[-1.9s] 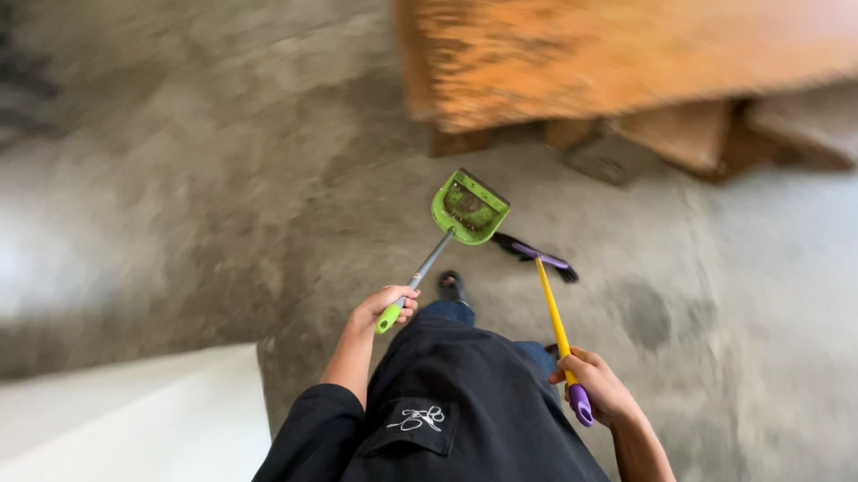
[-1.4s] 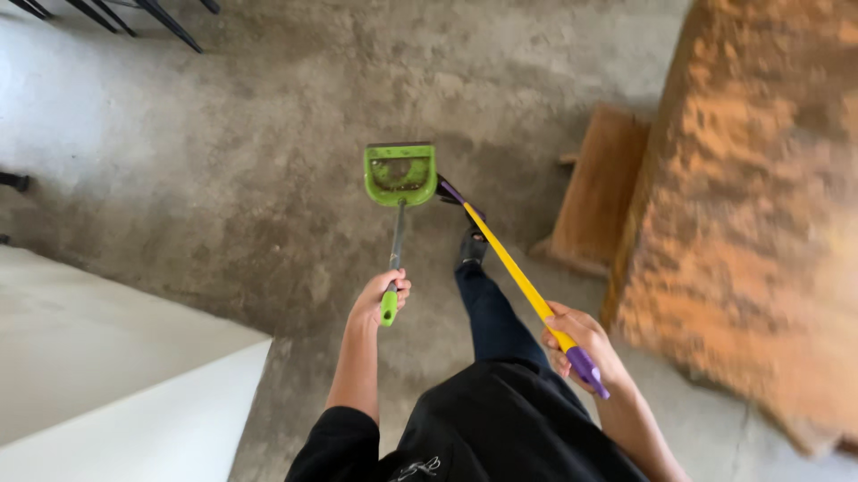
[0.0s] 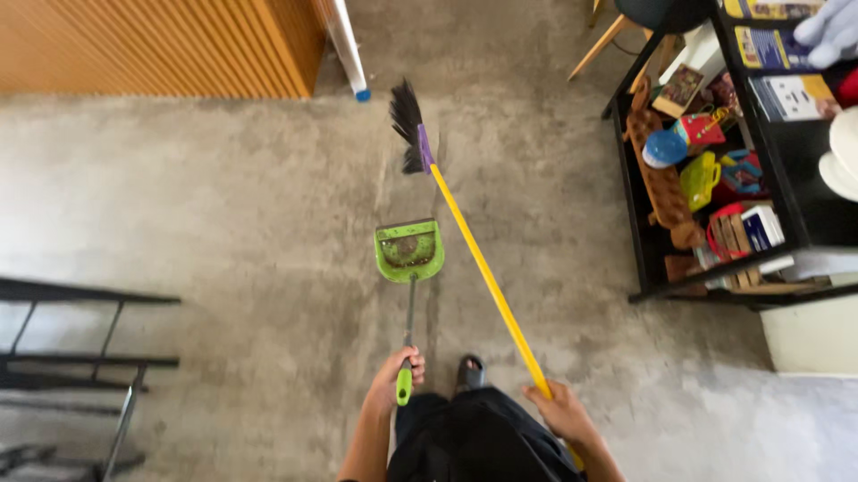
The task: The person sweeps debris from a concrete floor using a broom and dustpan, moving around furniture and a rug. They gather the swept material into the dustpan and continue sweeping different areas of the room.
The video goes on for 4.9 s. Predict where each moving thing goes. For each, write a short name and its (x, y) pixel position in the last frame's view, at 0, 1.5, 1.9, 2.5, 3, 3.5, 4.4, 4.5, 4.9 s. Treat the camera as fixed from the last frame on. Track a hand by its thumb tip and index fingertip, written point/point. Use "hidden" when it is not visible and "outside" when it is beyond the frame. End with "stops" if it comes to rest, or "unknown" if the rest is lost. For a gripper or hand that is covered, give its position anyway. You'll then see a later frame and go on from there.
green long-handled dustpan: (409, 256) outside outside outside outside outside outside outside outside
yellow and purple broom: (483, 265) outside outside outside outside outside outside outside outside
left hand: (417, 348)/(412, 355) outside outside outside outside outside outside outside outside
right hand: (527, 389)/(534, 401) outside outside outside outside outside outside outside outside

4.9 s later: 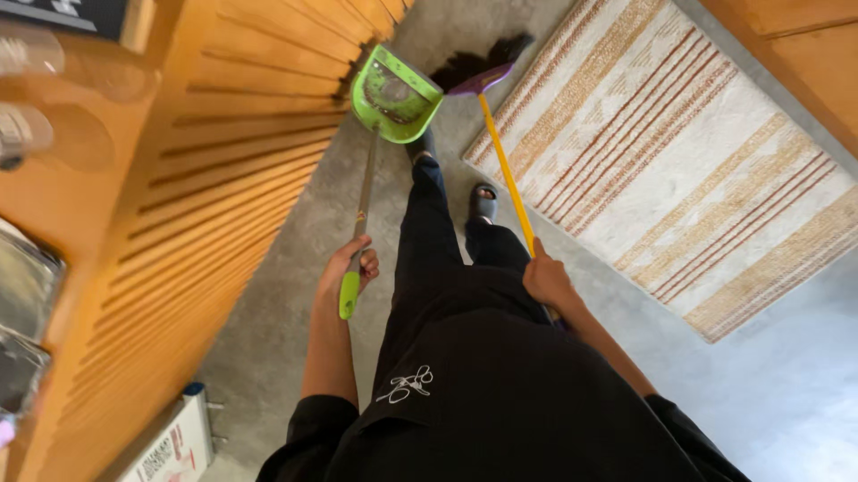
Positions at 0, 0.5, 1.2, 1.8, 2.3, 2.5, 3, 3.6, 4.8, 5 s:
green long-handled dustpan: (394, 100) (369, 209) (349, 364) (352, 397) (376, 386) (400, 388) (459, 408) (474, 449) outside outside
yellow and purple broom: (509, 181) (537, 149) (486, 359) (428, 289) (583, 375) (567, 330) (618, 363) (580, 353) (631, 409) (708, 414)
left hand: (366, 239)/(364, 244) (382, 341)/(385, 339) (389, 438)/(389, 440) (391, 476)/(392, 475) (417, 460)/(418, 459) (445, 465)/(445, 462) (499, 481)/(499, 479) outside outside outside
right hand: (533, 261)/(541, 233) (556, 198)/(562, 174) (530, 411)/(530, 386) (471, 324)/(465, 305) (660, 446)/(657, 421) (650, 388)/(642, 367) (688, 423)/(684, 401) (639, 395)/(633, 371) (718, 432)/(695, 409) (828, 461)/(816, 436)

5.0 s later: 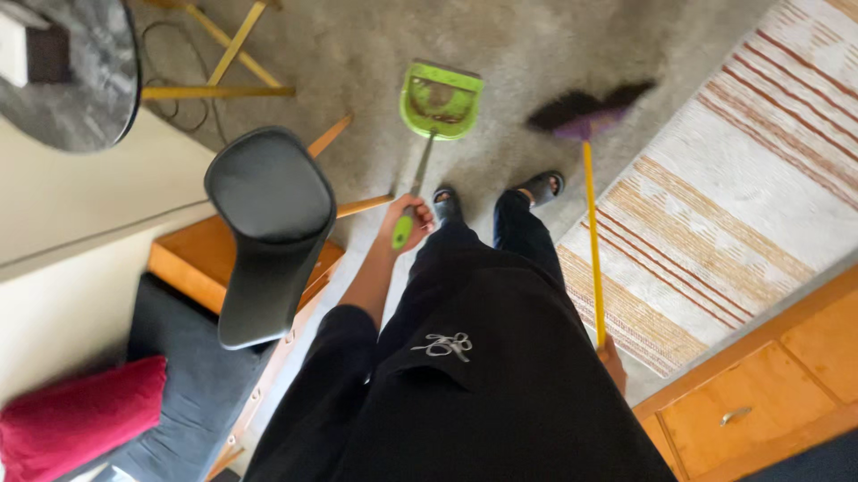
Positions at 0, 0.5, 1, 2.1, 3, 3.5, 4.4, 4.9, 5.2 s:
green long-handled dustpan: (440, 104) (429, 118) (449, 150) (429, 251) (400, 307) (425, 381) (431, 412) (394, 382) (400, 374)
yellow and purple broom: (593, 234) (614, 162) (522, 310) (489, 376) (451, 381) (447, 471) (437, 471) (445, 421) outside
left hand: (419, 194)/(418, 201) (416, 213)/(414, 220) (411, 236)/(405, 240) (379, 305)/(375, 307) (333, 357)/(334, 355) (363, 400)/(359, 400) (357, 428)/(358, 426) (330, 408)/(329, 408) (350, 392)/(345, 394)
right hand: (598, 343)/(610, 330) (607, 233)/(620, 216) (501, 381)/(515, 368) (465, 443)/(477, 427) (421, 442)/(434, 428) outside outside (421, 462)/(434, 450) outside

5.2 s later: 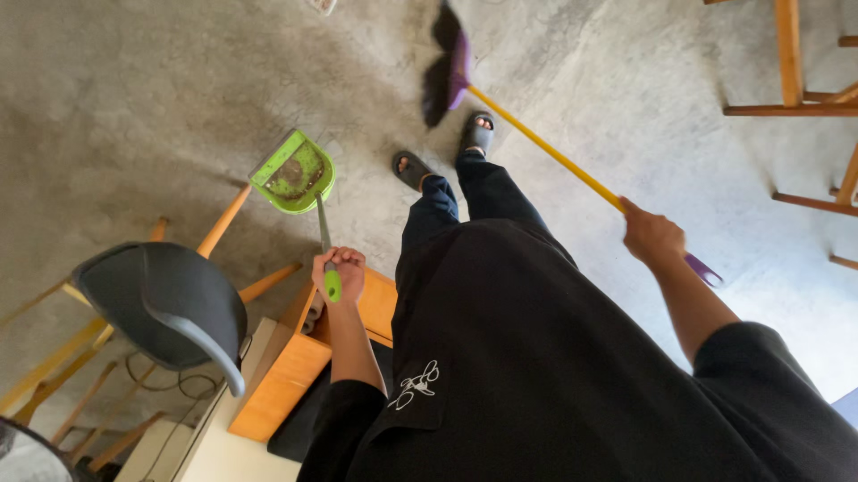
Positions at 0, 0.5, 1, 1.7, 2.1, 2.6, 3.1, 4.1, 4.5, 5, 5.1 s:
green long-handled dustpan: (295, 175) (365, 84) (484, 22) outside outside outside outside (523, 56) (483, 138) (539, 222) (551, 238)
yellow and purple broom: (556, 157) (595, 69) outside (635, 63) (647, 132) outside (780, 27) (667, 154) (682, 121) (670, 141) (685, 182)
left hand: (328, 251)/(329, 259) (374, 213)/(378, 215) (481, 173)/(483, 173) (473, 109)/(471, 117) (471, 90)/(467, 97) (562, 24)/(563, 28) (616, 1)/(614, 6) (505, 173)/(506, 180) (491, 230)/(492, 237) (554, 290)/(560, 295) (570, 292)/(576, 298)
right hand: (628, 218)/(623, 196) (663, 165)/(663, 144) (657, 69)/(660, 35) (655, 161)/(656, 151) (647, 232)/(642, 225) outside (777, 114)/(770, 112) (681, 227)/(676, 222) (709, 210)/(706, 197) (710, 201)/(703, 179) (736, 247)/(727, 225)

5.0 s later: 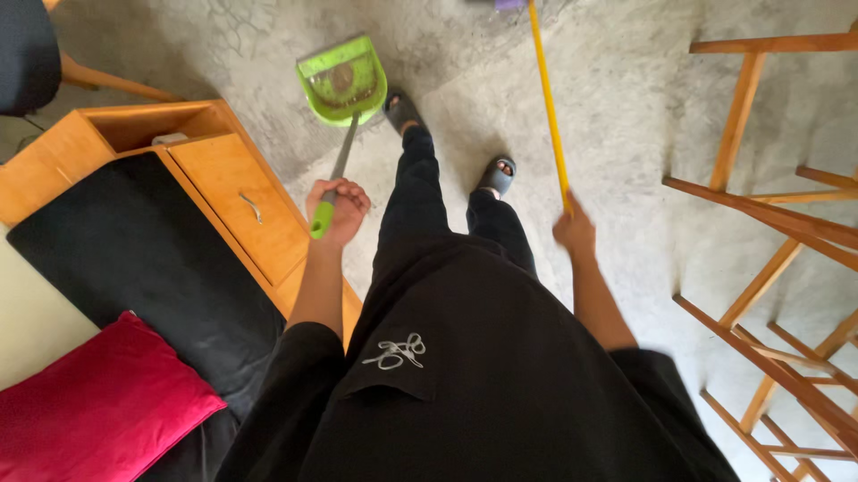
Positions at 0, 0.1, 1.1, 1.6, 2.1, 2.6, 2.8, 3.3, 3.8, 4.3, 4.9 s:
green long-handled dustpan: (343, 84) (354, 116) (343, 245) (310, 307) (316, 315) (322, 286) (336, 266) (391, 240) (405, 236) (387, 280) (412, 322)
yellow and purple broom: (552, 114) (556, 179) (492, 166) (502, 280) (343, 252) (530, 273) (568, 295) (588, 217) (539, 332) (549, 333) (533, 422)
left hand: (333, 180)/(336, 188) (354, 197)/(355, 206) (367, 357)/(373, 358) (345, 367)/(348, 371) (341, 395)/(346, 396) (338, 356)/(341, 359) (336, 347)/(340, 351) (355, 326)/(359, 330) (364, 299)/(364, 303) (348, 335)/(344, 341) (376, 364)/(375, 369)
right hand: (564, 203)/(568, 176) (571, 271)/(576, 247) (522, 229)/(522, 206) (549, 369)/(549, 345) (406, 279)/(391, 260) (587, 347)/(587, 324) (613, 381)/(617, 360) (585, 261)/(592, 246) (532, 413)/(542, 396) (529, 387)/(539, 371) outside

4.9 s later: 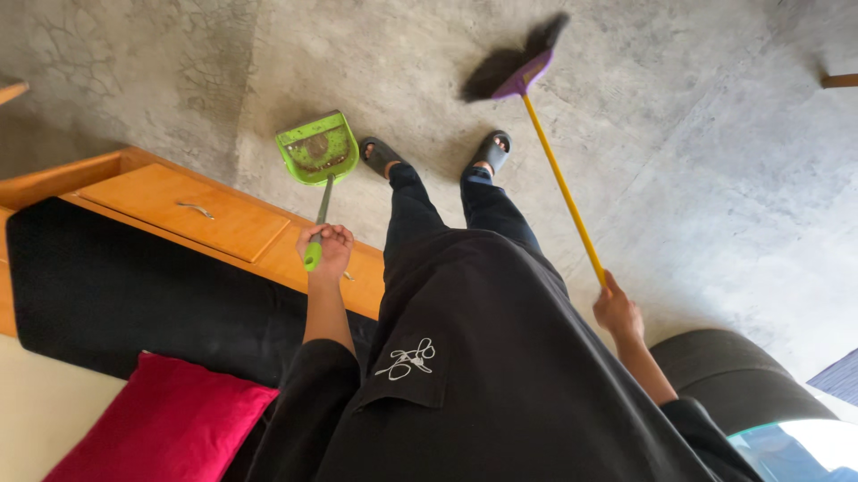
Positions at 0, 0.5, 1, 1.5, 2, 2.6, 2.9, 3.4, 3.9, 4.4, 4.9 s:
green long-handled dustpan: (319, 151) (356, 157) (375, 217) (389, 293) (388, 293) (439, 228) (514, 187) (621, 114) outside outside outside
yellow and purple broom: (566, 194) (563, 136) (603, 208) (443, 207) (464, 225) (667, 262) (641, 193) (716, 231) (701, 29) outside outside
left hand: (318, 223)/(321, 228) (370, 239)/(371, 247) (402, 288)/(404, 297) (448, 353)/(453, 361) (440, 369)/(445, 374) (439, 304)/(439, 309) (488, 271)/(489, 276) (560, 195)/(562, 199) (563, 76)/(568, 73) (498, 21)/(500, 22) (509, 8)/(516, 11)
right hand: (601, 286)/(606, 265) (629, 217)/(624, 196) (674, 289)/(675, 271) (498, 241)/(492, 222) (553, 264)/(538, 242) (715, 341)/(718, 323) (674, 275)/(676, 257) (746, 316)/(747, 301) (674, 140)/(664, 159) (630, 11)/(619, 30) (595, 83)/(589, 94)

